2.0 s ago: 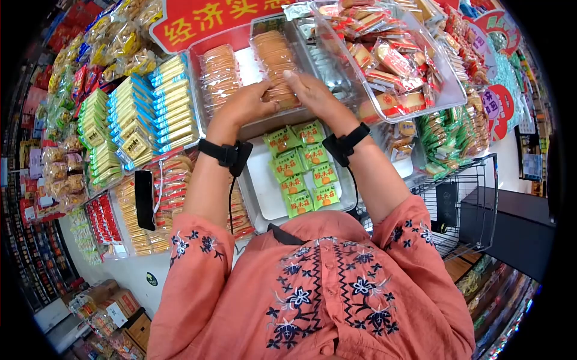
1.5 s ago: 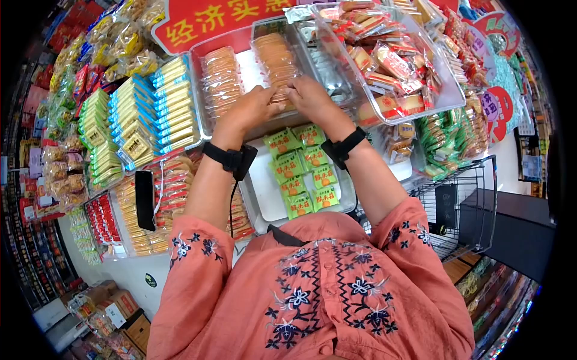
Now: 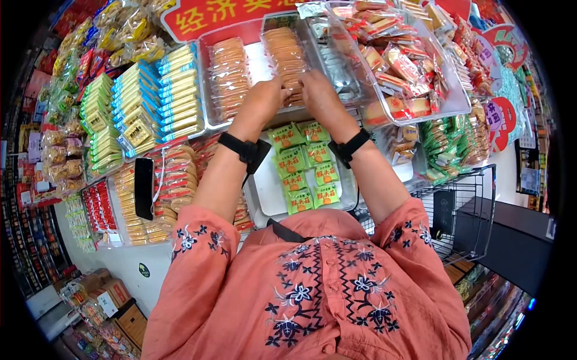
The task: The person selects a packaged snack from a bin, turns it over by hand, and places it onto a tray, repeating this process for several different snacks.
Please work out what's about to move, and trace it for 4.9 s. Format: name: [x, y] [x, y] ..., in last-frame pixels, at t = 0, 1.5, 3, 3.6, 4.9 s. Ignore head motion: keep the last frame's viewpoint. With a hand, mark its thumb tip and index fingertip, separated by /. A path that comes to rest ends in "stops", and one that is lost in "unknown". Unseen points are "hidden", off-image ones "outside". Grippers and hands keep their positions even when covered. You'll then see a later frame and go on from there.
left hand: [290, 92]/[281, 90] [294, 89]/[283, 88] [289, 83]/[289, 68] [276, 87]/[274, 76] [283, 87]/[292, 81]
right hand: [306, 86]/[301, 81] [304, 98]/[306, 93] [305, 97]/[301, 89] [306, 95]/[299, 84] [309, 91]/[302, 84]

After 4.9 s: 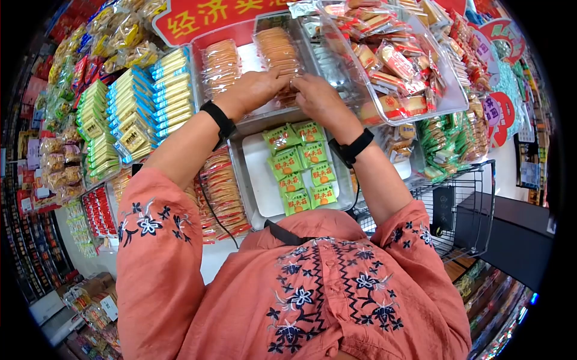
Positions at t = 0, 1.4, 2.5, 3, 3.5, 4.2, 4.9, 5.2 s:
left hand: [276, 89]/[285, 82] [272, 85]/[271, 80] [286, 97]/[286, 84] [290, 98]/[286, 86] [281, 71]/[266, 53] [230, 107]/[227, 100] [225, 112]/[220, 102] [225, 110]/[222, 97]
right hand: [302, 92]/[295, 85] [299, 95]/[295, 90] [318, 112]/[315, 99] [316, 112]/[313, 100] [293, 100]/[295, 91] [292, 101]/[294, 96] stops

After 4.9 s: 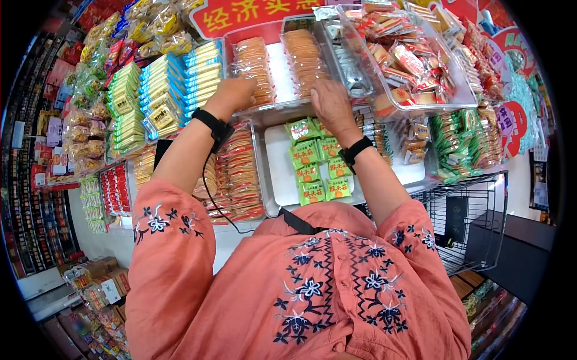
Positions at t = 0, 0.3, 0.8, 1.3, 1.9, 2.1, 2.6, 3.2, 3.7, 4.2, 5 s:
oval biscuit in red and clear wrapper: hidden hidden hidden hidden hidden hidden hidden hidden [398, 56] [339, 80] [304, 99]
left hand: [252, 99]/[248, 90] [252, 98]/[250, 85] [253, 102]/[254, 83] [254, 101]/[253, 82] [253, 97]/[255, 78] [254, 96]/[255, 78] [252, 100]/[254, 80] [255, 99]/[254, 79] [300, 92]/[292, 65] [329, 106]/[327, 83] [264, 97]/[296, 100]
right hand: [314, 91]/[316, 89] [313, 92]/[316, 89] [314, 92]/[316, 89] [314, 91]/[317, 90] [314, 92]/[317, 90] [314, 92]/[317, 90] [312, 94]/[313, 89] [402, 61]/[398, 52] [413, 56]/[404, 44] [377, 86]/[361, 64] [330, 91]/[321, 88]

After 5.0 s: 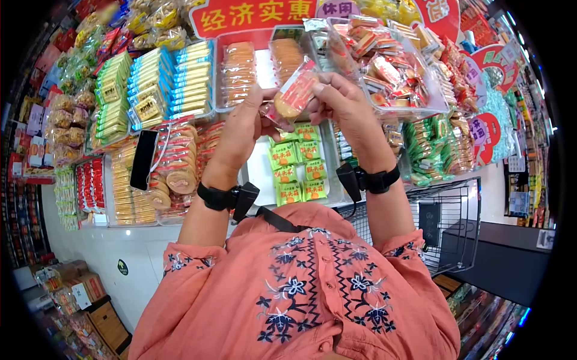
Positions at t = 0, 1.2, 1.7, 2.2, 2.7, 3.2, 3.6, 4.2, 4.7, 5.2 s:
oval biscuit in red and clear wrapper: [294, 93] [284, 100] [285, 85] [276, 85] [274, 93] [267, 96] [267, 95] [264, 98] [259, 99] [253, 99]
left hand: [259, 87]/[285, 95] [269, 110]/[264, 87] [237, 80]/[234, 82] [252, 93]/[242, 103] [242, 100]/[240, 95] [243, 102]/[242, 91] [245, 99]/[248, 86] [243, 99]/[244, 86] [243, 99]/[244, 84] [242, 97]/[239, 86]
right hand: [319, 86]/[309, 85] [312, 94]/[302, 82] [298, 82]/[297, 77] [287, 83]/[285, 76] [283, 89]/[279, 82] [277, 92]/[272, 84] [280, 93]/[275, 87] [274, 92]/[271, 89] [267, 94]/[263, 91] [265, 96]/[262, 91]

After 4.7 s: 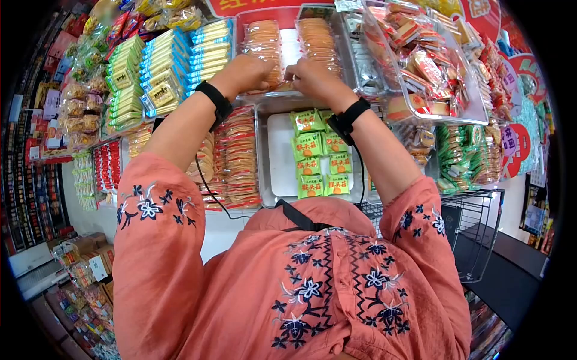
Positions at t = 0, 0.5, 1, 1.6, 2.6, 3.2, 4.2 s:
oval biscuit in red and clear wrapper: [283, 86] [276, 86] [270, 88] [272, 86] hidden hidden hidden
left hand: [265, 84]/[267, 68] [264, 83]/[261, 70] [263, 82]/[262, 69] [266, 83]/[260, 74] [280, 90]/[270, 75] [280, 89]/[269, 76] [278, 111]/[278, 100]
right hand: [293, 81]/[288, 77] [290, 83]/[286, 78] [280, 86]/[281, 82] [277, 87]/[277, 86] [269, 64]/[275, 60] [267, 57]/[275, 47] [438, 83]/[434, 67]

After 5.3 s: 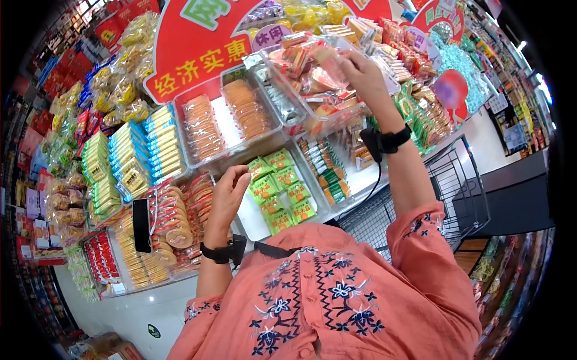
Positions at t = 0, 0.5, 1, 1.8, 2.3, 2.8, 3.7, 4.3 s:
yellow biscuit in red-striped wrapper: [330, 63] [258, 127] [242, 139] [239, 150] [241, 150] [234, 144] [220, 106] [232, 105]
left hand: [249, 175]/[247, 169] [246, 153]/[240, 135] [230, 153]/[239, 142] [205, 154]/[230, 151] [212, 155]/[230, 151] [232, 151]/[238, 147] [216, 106]/[215, 98] [226, 108]/[225, 101]
right hand: [340, 62]/[339, 66] [272, 118]/[267, 125] [259, 138]/[255, 138] [258, 138]/[258, 136] [261, 139]/[262, 138] [255, 149]/[257, 150] [253, 136]/[252, 133] [252, 136]/[251, 133]

